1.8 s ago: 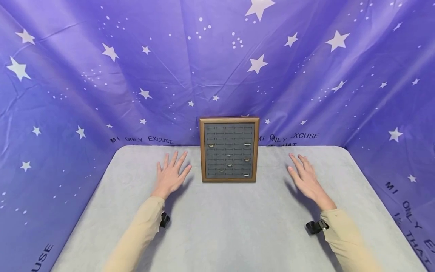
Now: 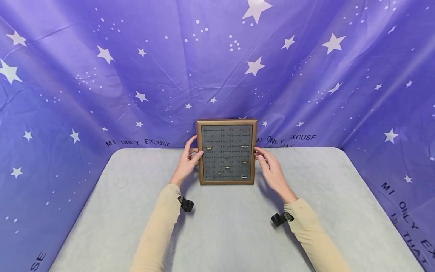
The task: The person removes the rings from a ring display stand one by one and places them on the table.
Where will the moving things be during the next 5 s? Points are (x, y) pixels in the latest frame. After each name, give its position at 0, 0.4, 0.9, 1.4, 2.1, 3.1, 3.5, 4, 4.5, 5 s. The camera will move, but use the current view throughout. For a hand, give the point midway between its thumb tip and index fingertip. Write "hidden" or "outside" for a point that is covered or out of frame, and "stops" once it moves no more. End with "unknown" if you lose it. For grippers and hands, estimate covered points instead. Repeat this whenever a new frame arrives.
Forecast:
gold ring: (209, 149) (209, 149) (209, 149) (209, 149) (209, 149) (208, 151) (212, 153) (221, 160) (236, 174) (245, 177)
right hand: (261, 151) (249, 147) (232, 145) (217, 148) (211, 150) (211, 152) (215, 152) (226, 160) (240, 174) (252, 179)

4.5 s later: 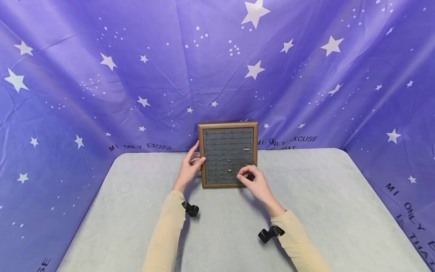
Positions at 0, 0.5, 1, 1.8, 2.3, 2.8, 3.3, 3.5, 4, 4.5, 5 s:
gold ring: (238, 176) (247, 180) (265, 179) (277, 179) stops
right hand: (242, 176) (254, 181) (270, 181) (282, 180) (284, 181) (280, 176) (271, 172) (267, 169) (261, 159) (256, 152) (252, 151)

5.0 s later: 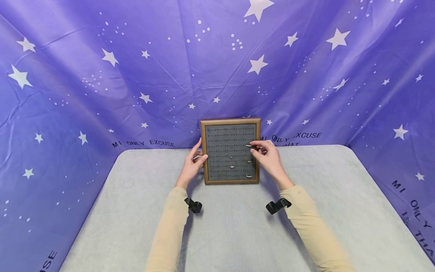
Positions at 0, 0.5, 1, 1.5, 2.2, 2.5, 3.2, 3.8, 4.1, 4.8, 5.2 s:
silver ring: (249, 146) (248, 146) (248, 147) (253, 151) (267, 164) (273, 167) (287, 177) (287, 182) (286, 184) stops
right hand: (254, 148) (252, 148) (254, 149) (257, 153) (272, 166) (278, 170) (292, 177) (292, 183) (292, 185) (291, 185) (289, 180)

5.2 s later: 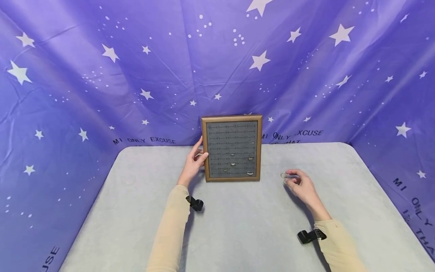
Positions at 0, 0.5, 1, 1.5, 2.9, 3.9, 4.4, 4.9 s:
thin silver ring: (232, 155) (232, 155) (232, 155) (232, 155) (231, 156) (235, 162) (238, 168) (248, 175)
right hand: (290, 177) (277, 175) (259, 168) (243, 162) (235, 158) (240, 164) (243, 170) (253, 177)

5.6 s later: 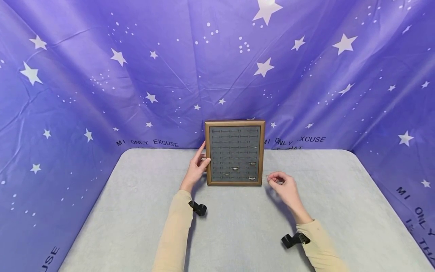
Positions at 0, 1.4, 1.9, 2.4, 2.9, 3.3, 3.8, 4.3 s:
thin silver ring: (267, 178) (294, 185) stops
right hand: (272, 181) (300, 187) (300, 188) (301, 190) (303, 187) (295, 181) (284, 176) (272, 173)

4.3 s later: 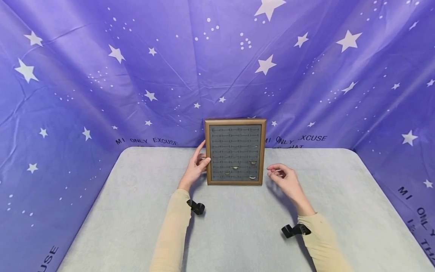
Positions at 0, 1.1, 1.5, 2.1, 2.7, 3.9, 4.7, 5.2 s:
dark bronze ring: (253, 162) (253, 162) (252, 164) (252, 165) (255, 169) (275, 177) (291, 176) (293, 179)
right hand: (273, 173) (258, 166) (256, 167) (257, 167) (260, 169) (280, 180) (297, 178) (298, 180)

